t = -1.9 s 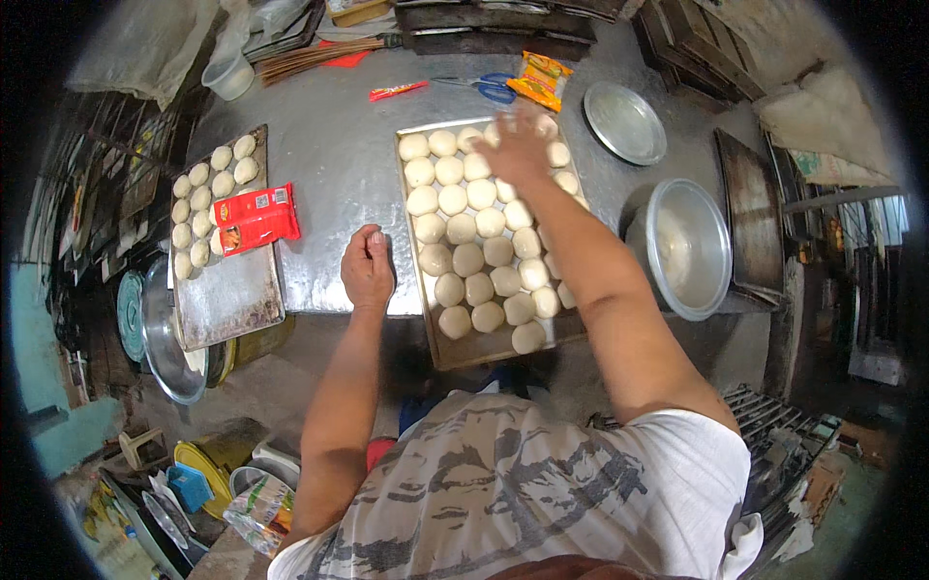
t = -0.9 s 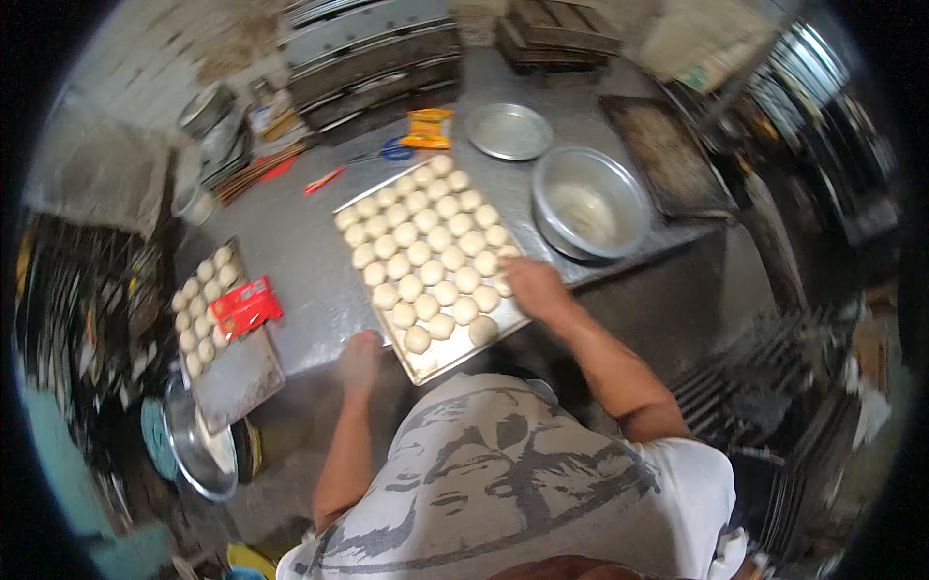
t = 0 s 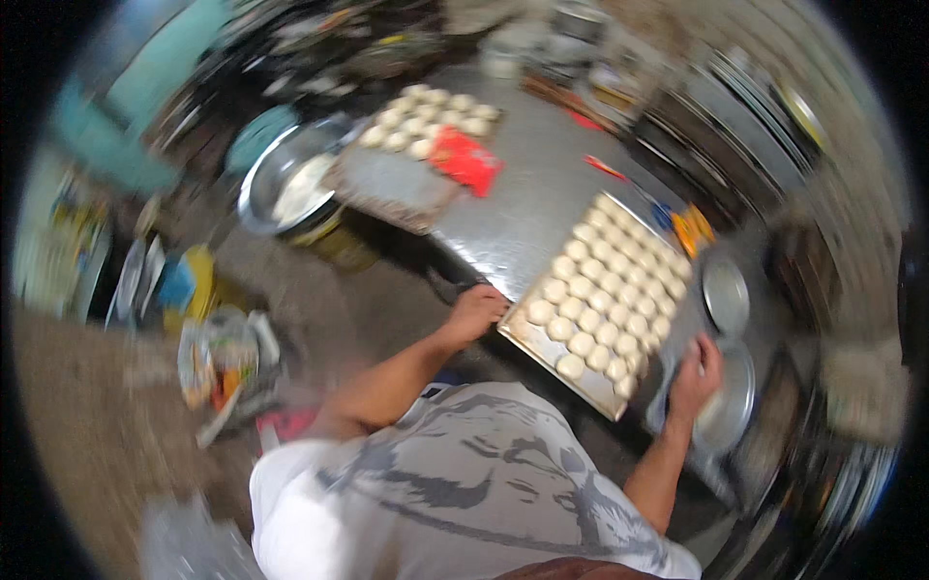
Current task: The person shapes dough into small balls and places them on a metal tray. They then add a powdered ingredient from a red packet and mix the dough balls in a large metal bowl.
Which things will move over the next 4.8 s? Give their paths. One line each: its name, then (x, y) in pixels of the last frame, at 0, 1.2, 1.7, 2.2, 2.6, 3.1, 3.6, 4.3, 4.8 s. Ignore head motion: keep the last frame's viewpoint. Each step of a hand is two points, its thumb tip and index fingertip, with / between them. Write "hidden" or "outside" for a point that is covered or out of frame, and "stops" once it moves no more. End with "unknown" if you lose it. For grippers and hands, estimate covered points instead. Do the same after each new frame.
left hand: (502, 301)/(501, 300) (696, 455)/(692, 453) (701, 471)/(696, 467) (695, 471)/(695, 467) (685, 457)/(686, 454) (683, 460)/(682, 456) (656, 468)/(655, 462) (516, 352)/(513, 338) (456, 328)/(457, 320)
right hand: (693, 342)/(699, 331) outside outside outside outside outside outside (629, 483)/(636, 474) (584, 400)/(579, 390)

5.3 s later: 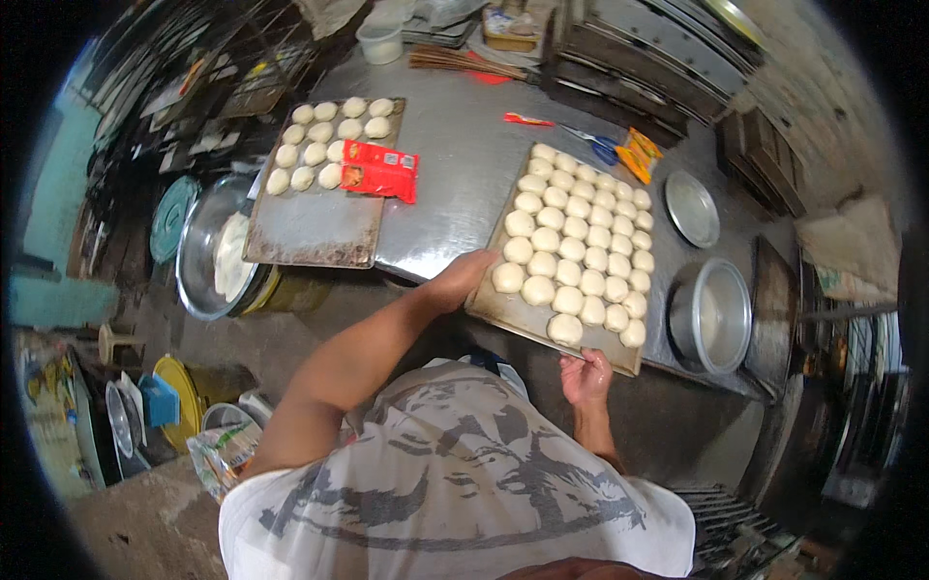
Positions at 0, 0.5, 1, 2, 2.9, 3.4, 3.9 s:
large metal baking tray: (572, 254) (535, 253) (258, 243) (256, 207) (221, 214) (198, 196) (256, 214)
batch of dough balls: (575, 245) (547, 238) (268, 224) (265, 208) (236, 251) stops
left hand: (496, 254)/(505, 262) (423, 268)/(432, 264) (171, 343)/(186, 329) (186, 298)/(189, 302) (170, 283)/(172, 281) (188, 303)/(189, 301) (167, 290)/(165, 287)
right hand: (588, 351)/(586, 345) (551, 375)/(551, 352) (260, 319)/(262, 326) (188, 184)/(189, 182) (156, 199)/(161, 195) (126, 189)/(131, 182) (186, 190)/(194, 186)

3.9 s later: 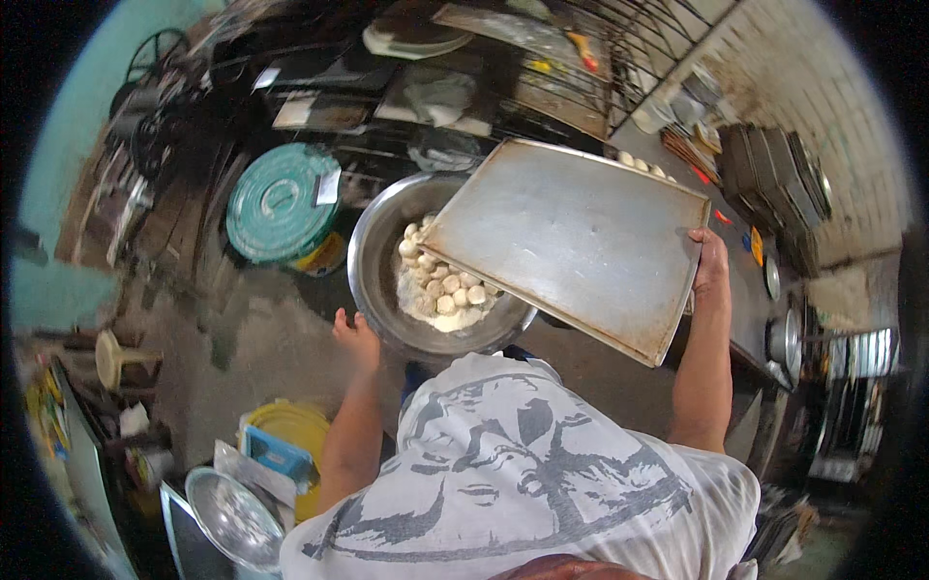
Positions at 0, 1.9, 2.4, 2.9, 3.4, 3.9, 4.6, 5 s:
red bread crumbs packet: hidden (714, 234) (609, 240) (574, 240) (567, 230) (573, 231) (538, 234) (513, 193)
left hand: (357, 314)/(339, 309) (459, 283)/(457, 265) (626, 256)/(615, 248) (482, 312)/(474, 304) (369, 410)/(371, 416) (397, 381)/(397, 383) (400, 403)/(399, 402) (398, 408)/(400, 411)
right hand: (692, 230)/(685, 226) (718, 249)/(721, 252) (666, 234)/(659, 218) (596, 250)/(598, 238) (583, 237)/(586, 226) (590, 237)/(587, 222) (557, 233)/(554, 217) (531, 201)/(528, 187)

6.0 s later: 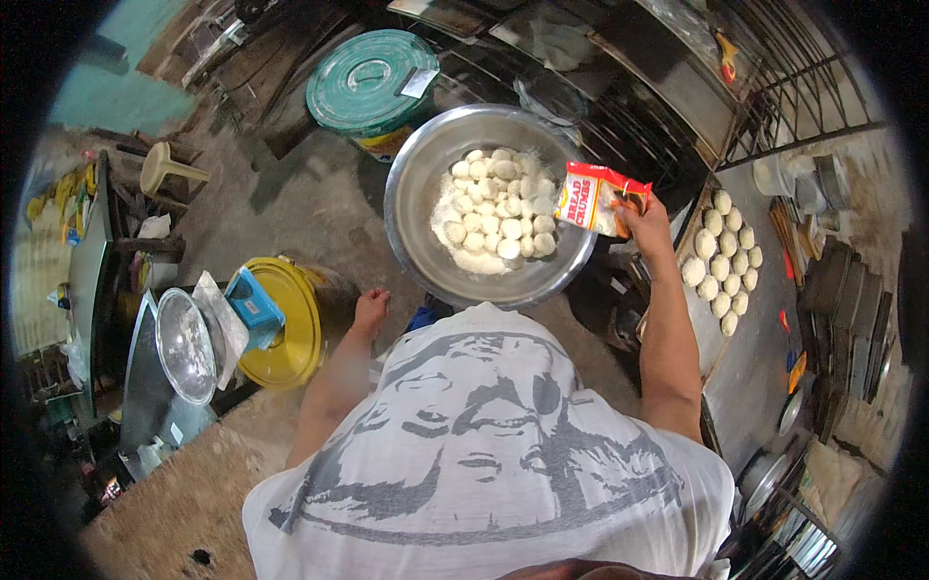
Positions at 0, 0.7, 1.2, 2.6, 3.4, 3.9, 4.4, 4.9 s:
red bread crumbs packet: (601, 200) (564, 151) (547, 168) (613, 184) (640, 175) (622, 202) (699, 278) (704, 293)
left hand: (386, 292)/(389, 294) (384, 303)/(383, 304) (377, 316)/(377, 318) (387, 299)/(386, 299) (385, 288)/(386, 288) (395, 228)/(391, 215) (492, 236)/(487, 228) (434, 211)/(424, 212)
right hand: (618, 209)/(620, 190) (575, 161)/(580, 147) (560, 177)/(564, 163) (626, 193)/(632, 178) (652, 188)/(659, 172) (648, 212)/(629, 208) (715, 297)/(718, 306) (524, 251)/(519, 257)

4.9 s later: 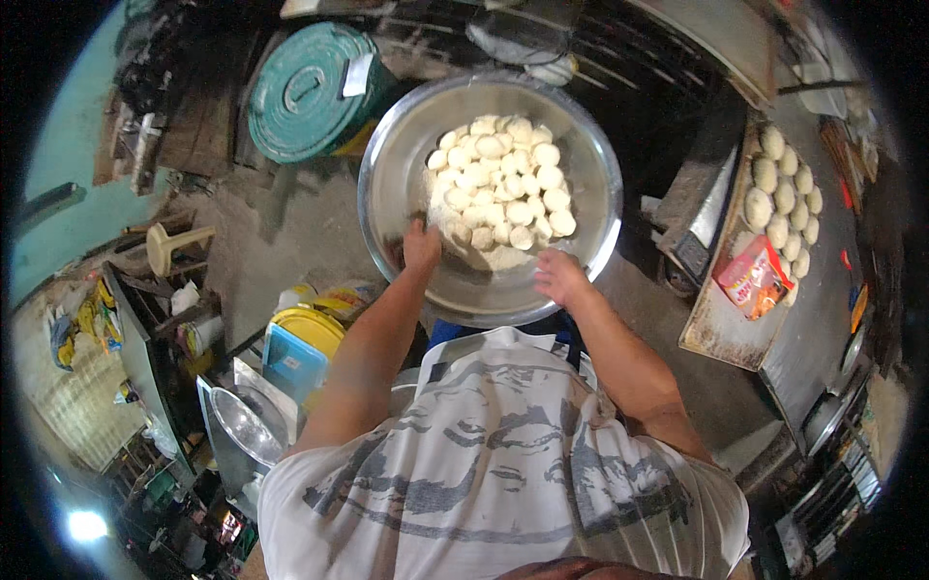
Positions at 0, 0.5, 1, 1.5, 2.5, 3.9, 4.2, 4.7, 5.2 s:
batch of dough balls: (501, 183) (495, 174) (494, 182) (490, 188) (478, 194) (479, 185) (479, 193) (481, 178) (481, 175)
left hand: (430, 224)/(421, 224) (451, 207)/(459, 209) (478, 176)/(487, 183) (444, 132)/(445, 142) (448, 173)/(447, 163) (413, 166)/(408, 159) (463, 203)/(471, 206) (442, 217)/(433, 195) (491, 200)/(479, 171)
right hand: (539, 252)/(536, 254) (517, 229)/(519, 226) (503, 187)/(502, 191) (545, 137)/(523, 149) (498, 193)/(500, 174) (559, 187)/(564, 185) (490, 215)/(479, 227) (551, 197)/(567, 183) (509, 201)/(529, 178)

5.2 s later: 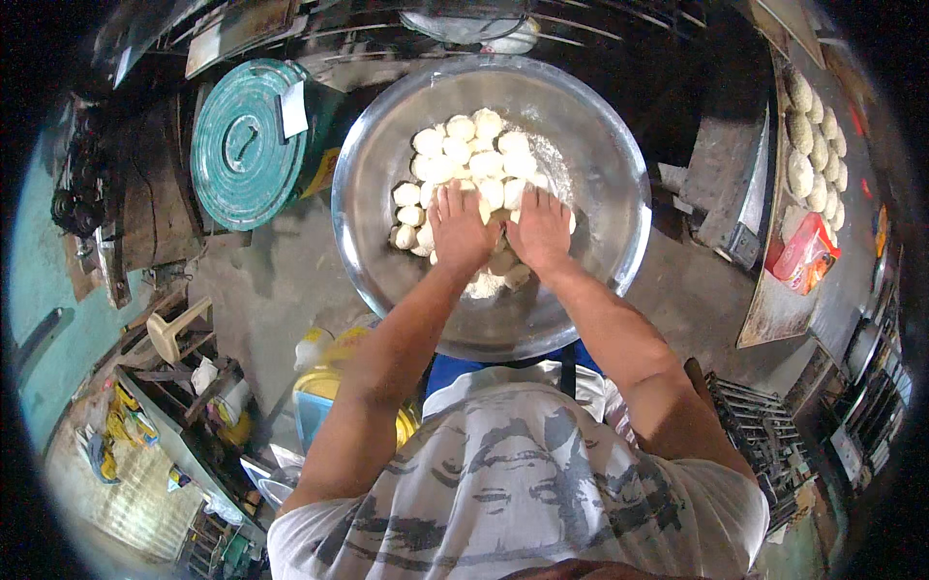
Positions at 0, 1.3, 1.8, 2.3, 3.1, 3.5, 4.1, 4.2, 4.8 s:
batch of dough balls: (476, 196) (495, 199) stops
red bread crumbs packet: (806, 254) (779, 261) (631, 218) (615, 208) (440, 270) (511, 268) (825, 349) (826, 361) (809, 399)
left hand: (495, 223)/(472, 192) (557, 306)/(548, 285) (452, 363)/(444, 352) (394, 343)/(390, 334) (429, 261)/(405, 237) (428, 231)/(403, 200) (739, 278)/(740, 244) (813, 285)/(831, 267) (867, 195)/(870, 178)
right hand: (516, 219)/(533, 185) (796, 298)/(794, 281) (681, 227)/(695, 224) (650, 217)/(669, 212) (461, 302)/(474, 273) (534, 294)/(542, 280) (814, 376)/(820, 365) (816, 385)/(818, 376) (799, 416)/(798, 413)

